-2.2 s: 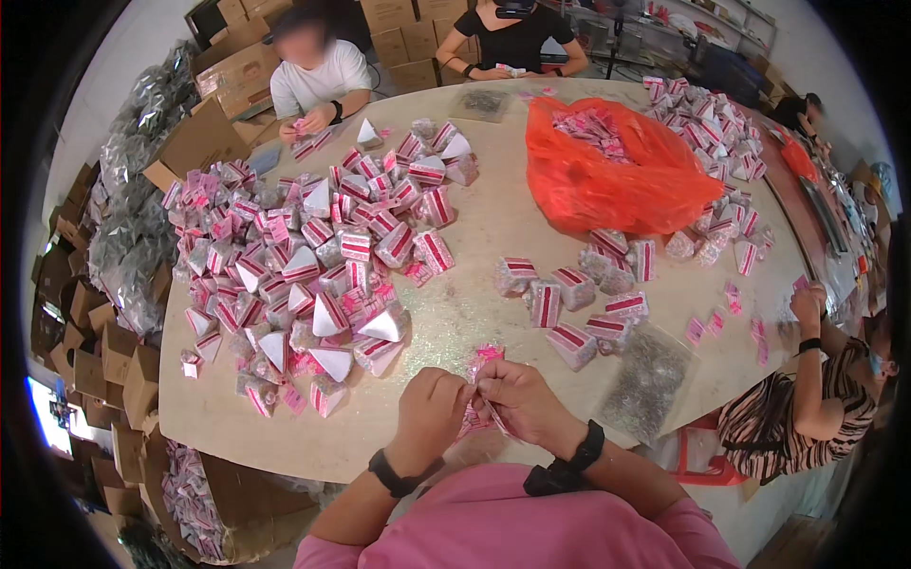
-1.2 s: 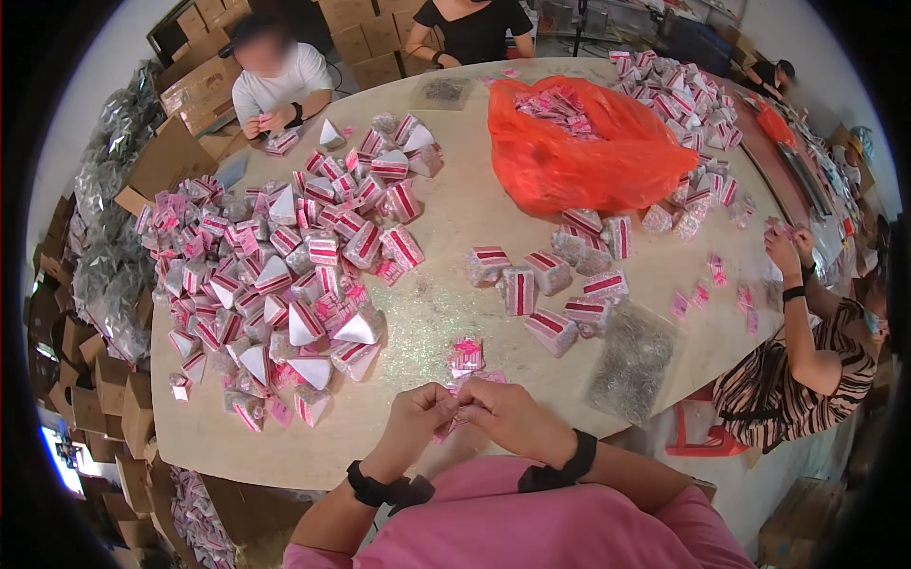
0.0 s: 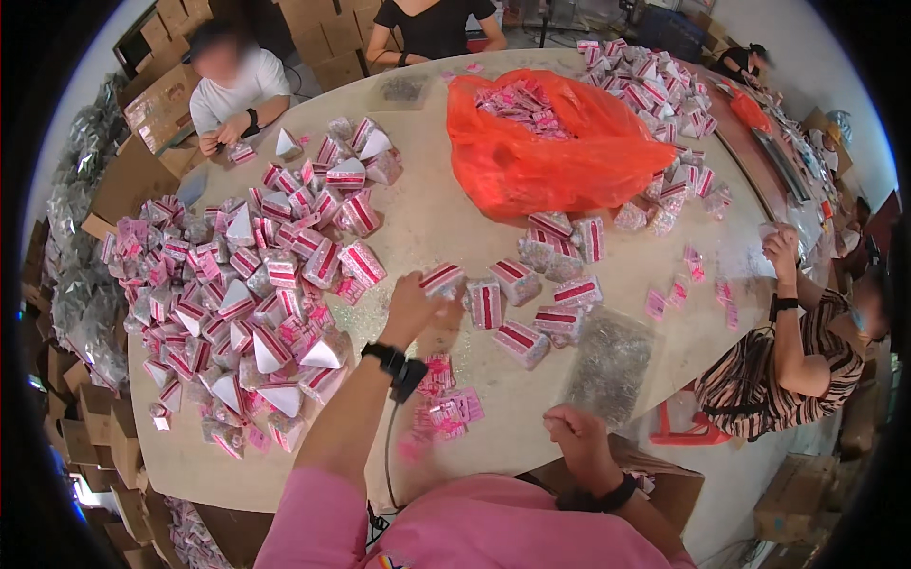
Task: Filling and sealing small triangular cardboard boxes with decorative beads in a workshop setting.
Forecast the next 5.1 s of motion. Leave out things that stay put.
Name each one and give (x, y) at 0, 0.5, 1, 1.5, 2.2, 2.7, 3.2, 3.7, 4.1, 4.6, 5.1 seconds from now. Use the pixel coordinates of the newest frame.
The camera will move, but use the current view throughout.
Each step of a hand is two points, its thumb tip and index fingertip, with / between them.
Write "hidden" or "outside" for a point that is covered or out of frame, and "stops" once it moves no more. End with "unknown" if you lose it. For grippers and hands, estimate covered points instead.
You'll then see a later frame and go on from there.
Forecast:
pink-striped triangular cake-shaped box: (443, 282) (403, 390) (368, 402) (368, 400) (380, 392) (384, 390) (389, 387) (401, 379) stops
left hand: (439, 302)/(419, 275) (400, 406)/(399, 376) (397, 421)/(376, 376) unknown
right hand: (550, 424)/(548, 421) (456, 419)/(447, 408) (425, 425)/(414, 412) (433, 418)/(422, 406) (435, 411)/(428, 402) (435, 408)/(431, 402) (439, 408)/(434, 402) (443, 395)/(437, 392) (442, 399)/(437, 397) (445, 409)/(442, 405) (437, 411)/(437, 402)

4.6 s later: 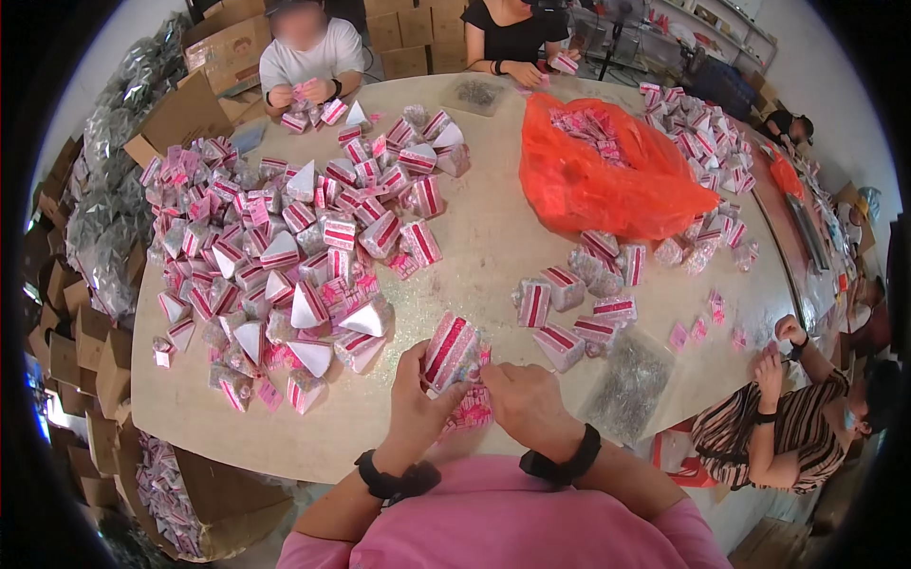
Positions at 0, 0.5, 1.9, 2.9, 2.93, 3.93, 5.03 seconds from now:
pink-striped triangular cake-shaped box: (451, 354) (445, 358) (438, 370) (296, 346) (296, 346) hidden hidden
small pink paper tag: hidden hidden (500, 428) (306, 336) (306, 336) hidden hidden
small pink paper tag: hidden hidden hidden hidden hidden (449, 395) (477, 398)
left hand: (465, 387)/(435, 347) (463, 389)/(433, 345) (452, 400)/(427, 358) (398, 401)/(384, 374) (411, 413)/(398, 387) (454, 403)/(452, 375) (474, 377)/(498, 387)
right hand: (492, 388)/(490, 384) (482, 390)/(483, 382) (471, 393)/(475, 395) (622, 405)/(626, 392) (620, 406)/(625, 394) (634, 393)/(632, 390) (533, 412)/(533, 408)

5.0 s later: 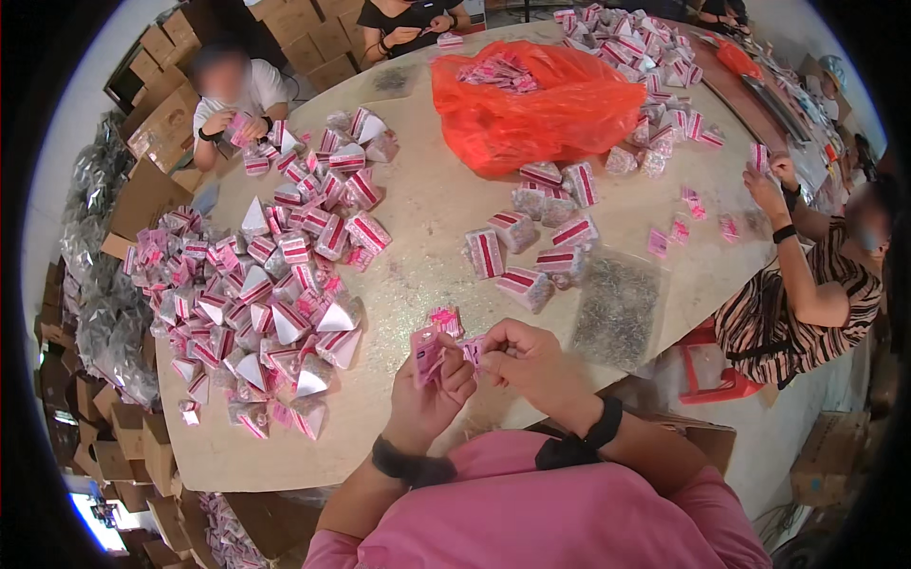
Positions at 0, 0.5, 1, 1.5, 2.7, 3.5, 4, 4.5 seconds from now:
pink-striped triangular cake-shaped box: (524, 289) (524, 289) (524, 289) (524, 289) (524, 289) (524, 289) (531, 291) (505, 306)
small pink paper tag: (428, 357) (451, 368) (470, 379) (460, 343) hidden (491, 361) hidden hidden
left hand: (422, 337)/(444, 341) (430, 346)/(446, 357) (447, 371)/(449, 364) (436, 341)/(436, 345) (458, 363)/(448, 371) (496, 334)/(493, 353) (531, 274)/(494, 272) (495, 308)/(500, 292)
right hand: (483, 356)/(484, 353) (475, 356)/(475, 355) (475, 346)/(475, 346) (463, 340)/(454, 323) (454, 375)/(449, 355) (516, 363)/(513, 356) (587, 357)/(589, 351) (573, 340)/(572, 333)

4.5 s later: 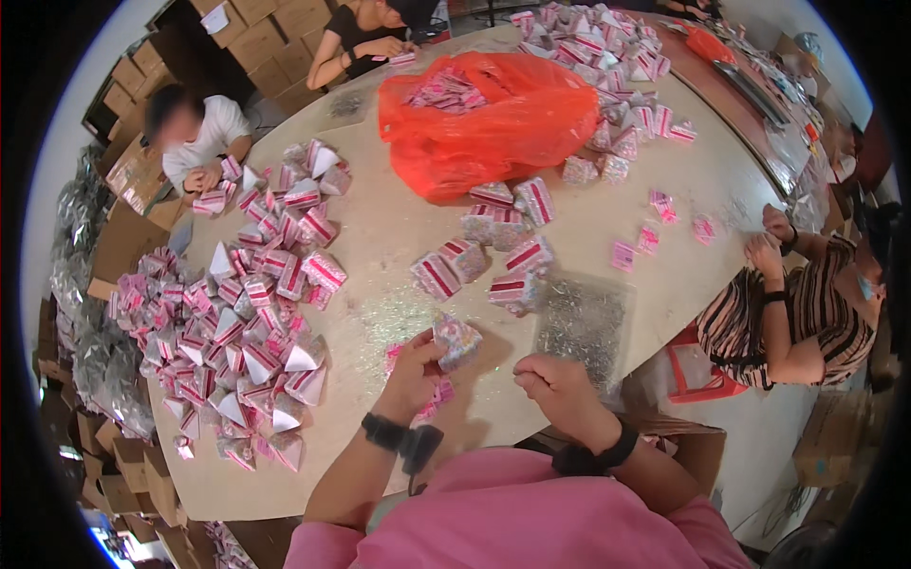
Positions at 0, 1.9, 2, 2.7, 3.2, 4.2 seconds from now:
pink-striped triangular cake-shaped box: (455, 341) (351, 373) stops
left hand: (444, 346)/(451, 327) (369, 395)/(308, 355) (369, 394)/(308, 354) (377, 400)/(323, 347) (378, 398)/(330, 345) (368, 403)/(321, 347)
right hand: (518, 380)/(519, 372) (398, 396)/(397, 392) (397, 395)/(397, 392) (393, 390)/(396, 393) (383, 387)/(388, 392) (389, 393)/(391, 392)

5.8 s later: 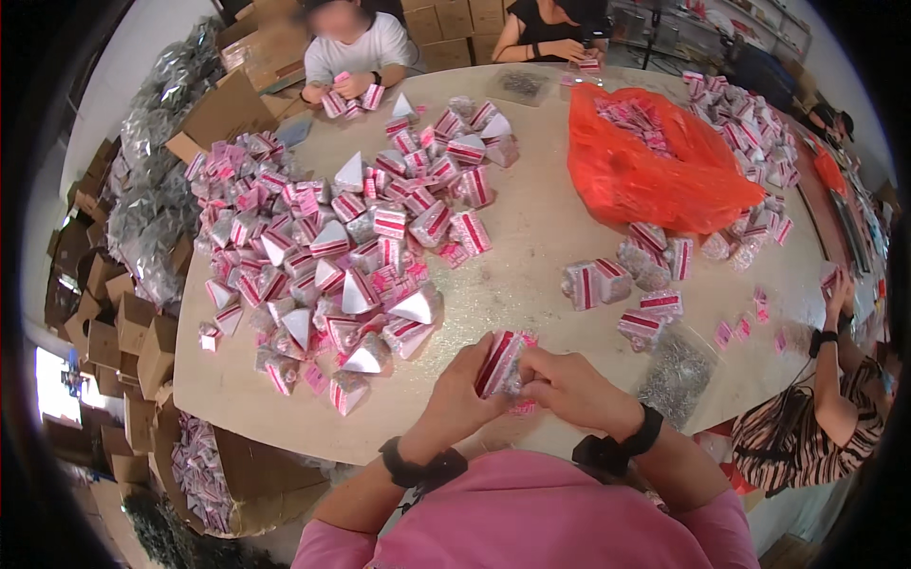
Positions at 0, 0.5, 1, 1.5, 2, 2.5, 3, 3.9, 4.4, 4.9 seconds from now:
small pink paper tag: hidden hidden hidden hidden hidden hidden (510, 363) (520, 388) (551, 394) (550, 414)
left hand: (507, 395)/(487, 336) (495, 404)/(481, 342) (340, 328)/(311, 293) (515, 353)/(503, 330) (521, 347)/(511, 340) (518, 341)/(516, 346) (501, 329)/(525, 339) (529, 366)/(541, 380) (510, 366)/(514, 360) (534, 372)/(528, 371)
right hand: (525, 390)/(530, 380) (515, 391)/(522, 394) (640, 377)/(639, 376) (663, 399)/(666, 395) (672, 396)/(673, 394) (679, 392)/(678, 389) (637, 387)/(633, 385) (546, 376)/(550, 378) (559, 366)/(557, 368) (547, 370)/(542, 372)

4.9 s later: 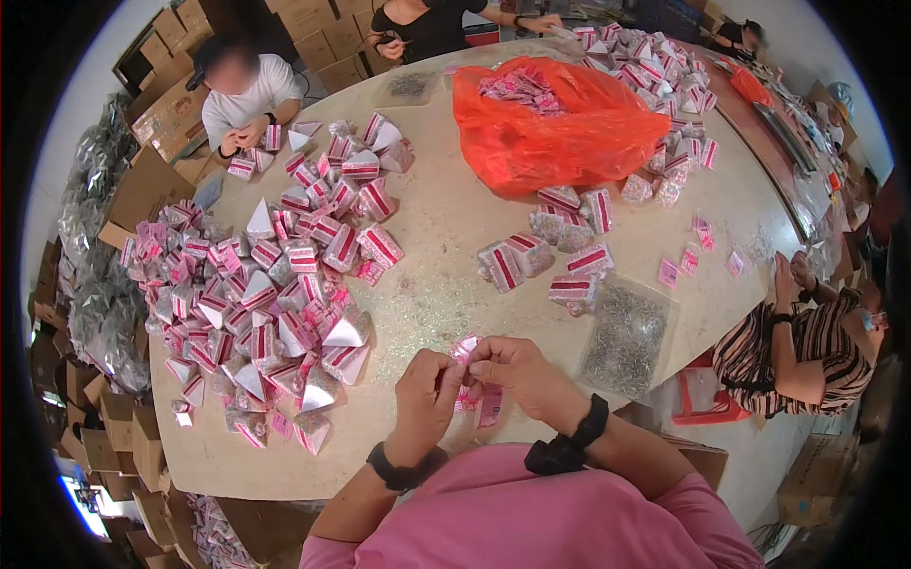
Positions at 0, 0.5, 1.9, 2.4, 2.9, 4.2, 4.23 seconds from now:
pink-striped triangular cake-shaped box: (572, 293) (572, 293) (579, 294) (487, 322) (420, 332) stops
small pink paper tag: (488, 405) (507, 419) hidden hidden hidden hidden hidden
left hand: (458, 368)/(453, 369) (466, 411)/(479, 364) (570, 315)/(570, 282) (490, 334)/(486, 311) (448, 364)/(417, 318) (465, 362)/(407, 327) (466, 362)/(408, 327)
right hand: (472, 363)/(469, 366) (466, 390)/(466, 395) (605, 392)/(602, 389) (542, 354)/(535, 345) (475, 363)/(463, 352) (483, 367)/(479, 361) (483, 366)/(480, 361)

